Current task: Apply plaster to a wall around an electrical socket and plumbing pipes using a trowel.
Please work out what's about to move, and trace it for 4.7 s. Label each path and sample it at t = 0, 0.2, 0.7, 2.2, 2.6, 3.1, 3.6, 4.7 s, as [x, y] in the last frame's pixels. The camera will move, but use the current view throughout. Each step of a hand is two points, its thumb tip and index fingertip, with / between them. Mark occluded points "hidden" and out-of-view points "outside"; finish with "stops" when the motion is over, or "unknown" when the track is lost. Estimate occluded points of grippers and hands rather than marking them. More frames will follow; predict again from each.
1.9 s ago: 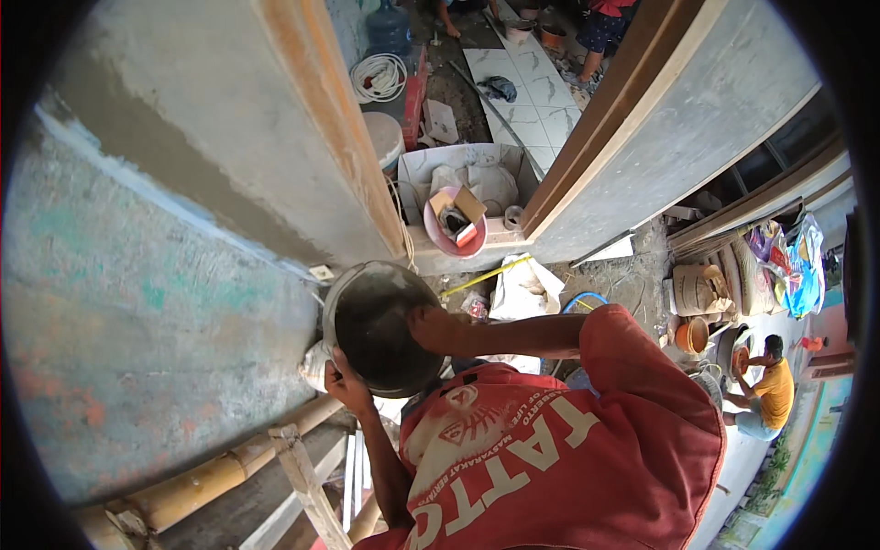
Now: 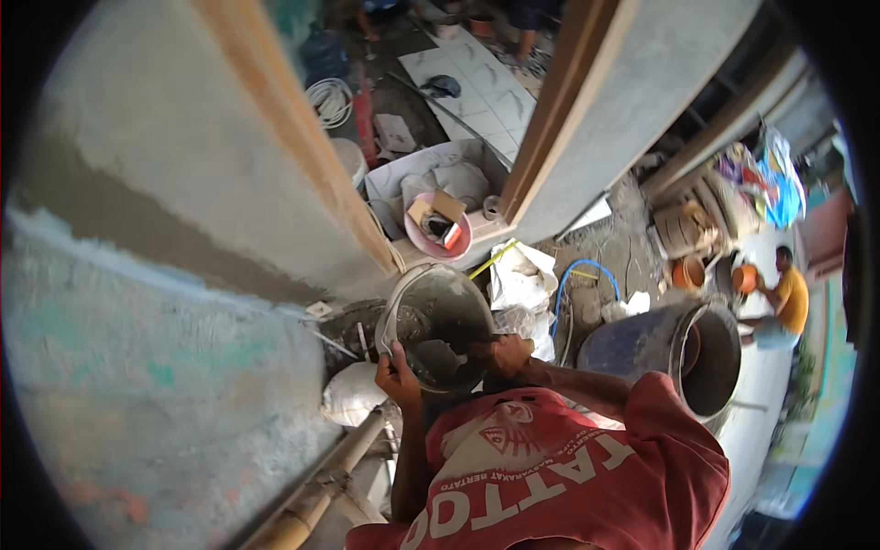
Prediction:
black mortar bucket: [436, 327] [412, 338] [417, 332] [447, 327] [441, 333] stops
wooden-handled trowel: [443, 357] [439, 362] [436, 325] [467, 317] stops
left hand: [393, 345]/[399, 363] [383, 359]/[393, 378] [401, 363]/[415, 369] [424, 317]/[428, 320] [416, 322]/[405, 331] [325, 315]/[306, 328] [327, 306]/[298, 329] [321, 307]/[295, 321]
right hand: [481, 358]/[481, 351] [480, 360]/[475, 350] [468, 321]/[461, 310] [485, 310]/[483, 304] [485, 315]/[484, 309] [483, 316]/[483, 309] [483, 318]/[485, 311] [482, 321]/[487, 315]

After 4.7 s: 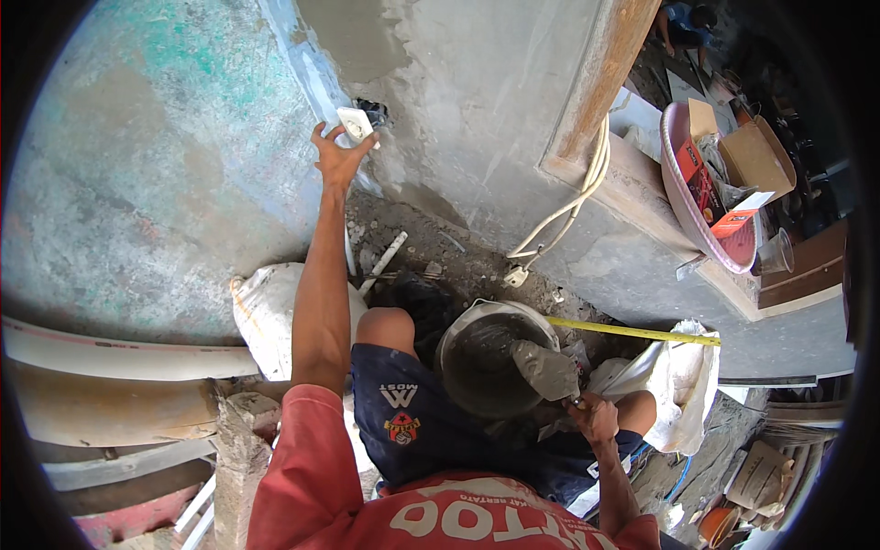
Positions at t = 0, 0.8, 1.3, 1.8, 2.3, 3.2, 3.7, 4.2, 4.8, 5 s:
wooden-handled trowel: [549, 373] [554, 368] [556, 369] [555, 370] [549, 368] [438, 190] [453, 145] [435, 189] [471, 121] [441, 130]
white electrical socket faceplate: [356, 126] [347, 141] [348, 148] stops
left hand: [376, 137]/[322, 125] [368, 154]/[321, 143] [373, 161]/[326, 152] [365, 164]/[322, 152] [372, 165]/[314, 145] [372, 242]/[334, 230] [437, 248]/[416, 222] [455, 260]/[451, 247] [460, 262]/[456, 247] [465, 264]/[461, 250]
right hand: [568, 403]/[580, 402] [568, 402]/[579, 396] [569, 402]/[581, 400] [570, 404]/[582, 402] [561, 403]/[572, 399] [445, 228]/[462, 237] [473, 193]/[485, 214] [452, 218]/[470, 220] [467, 181]/[486, 197] [447, 179]/[458, 201]

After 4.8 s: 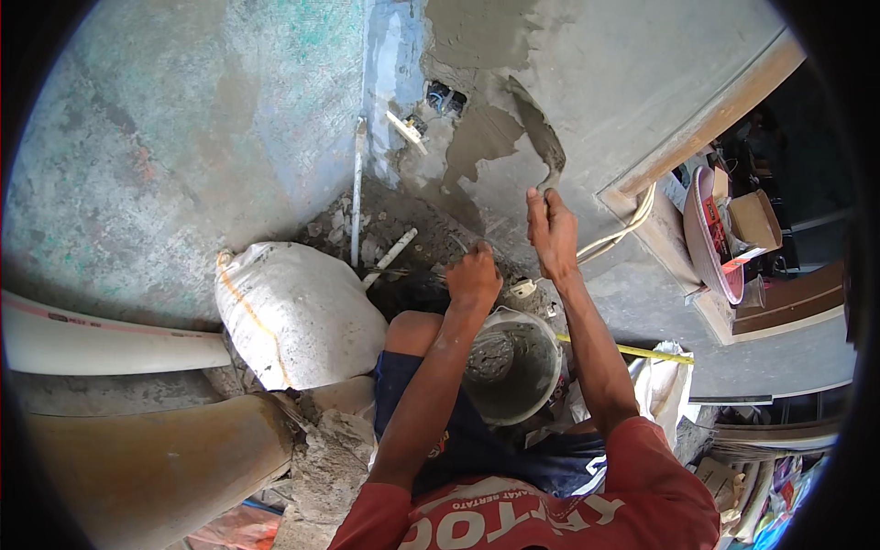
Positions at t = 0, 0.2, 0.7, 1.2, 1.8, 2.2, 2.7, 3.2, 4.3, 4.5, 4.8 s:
wooden-handled trowel: [540, 137] [506, 137] [523, 146] [492, 146] [513, 89] [538, 50] [486, 80] [468, 79] [466, 32] [460, 69] [479, 13]
right hand: [528, 192]/[535, 210] [504, 186]/[505, 208] [531, 198]/[539, 215] [497, 201]/[510, 204] [535, 138]/[552, 156] [562, 99]/[578, 118] [503, 108]/[526, 120] [501, 101]/[531, 123] [496, 71]/[518, 89] [486, 92]/[509, 107] [501, 55]/[526, 77]

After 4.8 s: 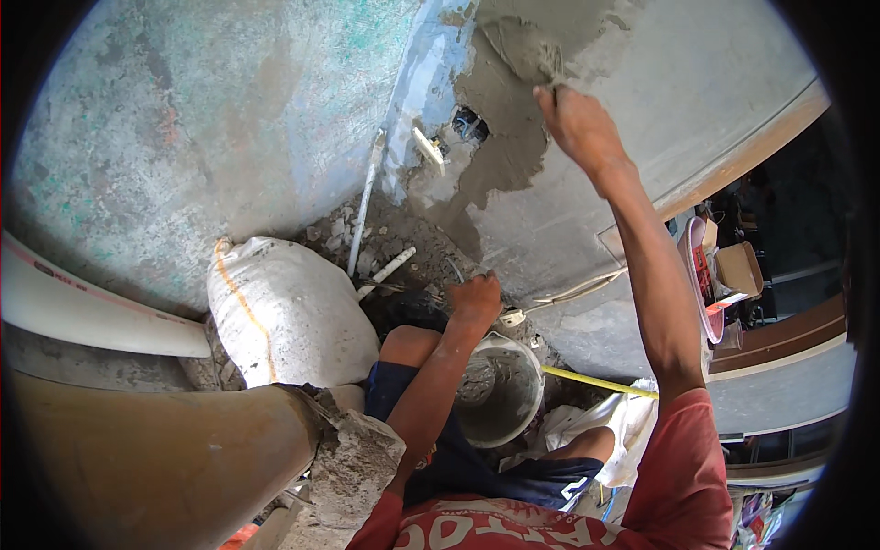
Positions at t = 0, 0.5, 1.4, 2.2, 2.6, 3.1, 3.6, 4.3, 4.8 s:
wooden-handled trowel: [525, 52] [532, 30] [492, 155] [521, 120] [493, 103] [482, 108] [509, 110] [478, 112] [570, 138]
right hand: [539, 95]/[555, 119] [532, 66]/[555, 84] [486, 209]/[498, 210] [535, 168]/[550, 179] [519, 129]/[545, 151] [496, 148]/[513, 161] [522, 149]/[539, 161] [478, 160]/[491, 167] [557, 200]/[564, 206]

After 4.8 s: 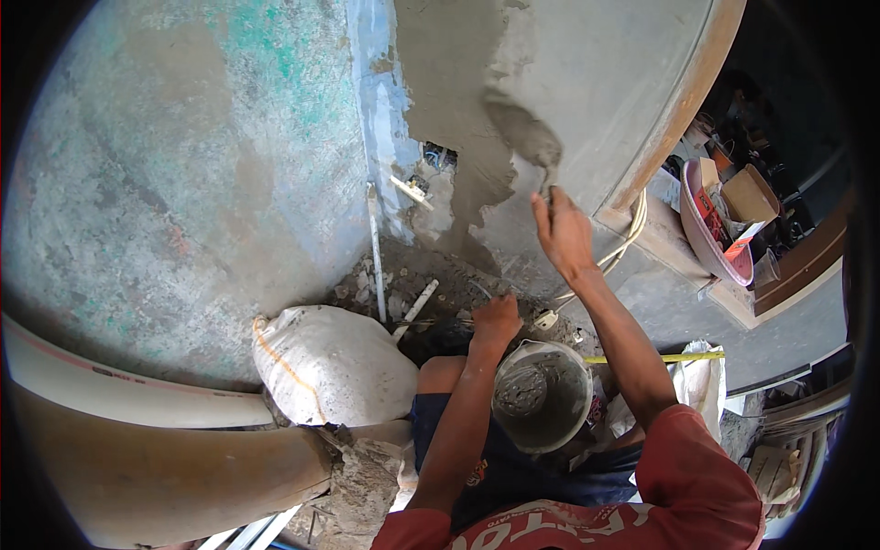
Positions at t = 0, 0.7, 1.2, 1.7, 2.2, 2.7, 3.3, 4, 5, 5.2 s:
wooden-handled trowel: [528, 133] [494, 99] [465, 121] [495, 7] outside [503, 197] [511, 178] [502, 220] [485, 266] [456, 266]
left hand: [511, 315]/[510, 299] [507, 314]/[505, 298] [514, 316]/[507, 302] [513, 313]/[507, 298] [513, 317]/[507, 301] [518, 319]/[510, 301] [512, 317]/[508, 304] [511, 331]/[507, 325] [514, 333]/[509, 331] [499, 329]/[494, 324]
right hand: [536, 197]/[548, 200] [519, 145]/[535, 154] [508, 149]/[525, 155] [519, 58]/[544, 71] [544, 43]/[563, 72] [533, 229]/[547, 222] [543, 227]/[556, 216] [516, 271]/[528, 264] [484, 301]/[496, 297] [474, 301]/[486, 296]

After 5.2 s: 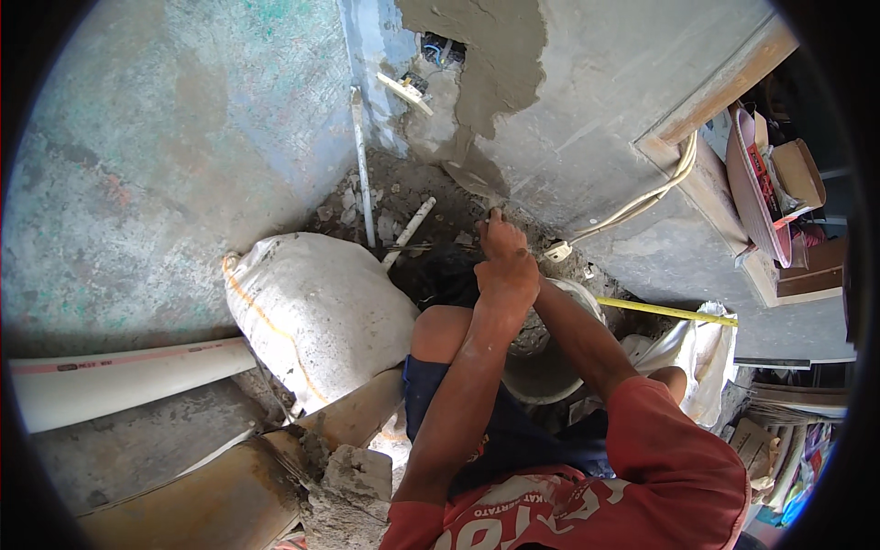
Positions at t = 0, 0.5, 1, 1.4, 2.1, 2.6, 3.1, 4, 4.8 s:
wooden-handled trowel: [474, 181] [524, 141] [505, 122] [496, 112] [496, 104] [491, 122] [488, 121] [507, 139] [547, 92]
left hand: [521, 260]/[516, 253] [538, 278]/[531, 276] [535, 271]/[528, 268] [533, 272]/[526, 268] stops
right hand: [492, 223]/[506, 219] [530, 196]/[542, 195] [514, 172]/[524, 178] [512, 159]/[518, 177] [513, 149]/[522, 159] [508, 160]/[521, 170] [509, 156]/[521, 166] [530, 167]/[542, 175] [560, 150]/[573, 158]

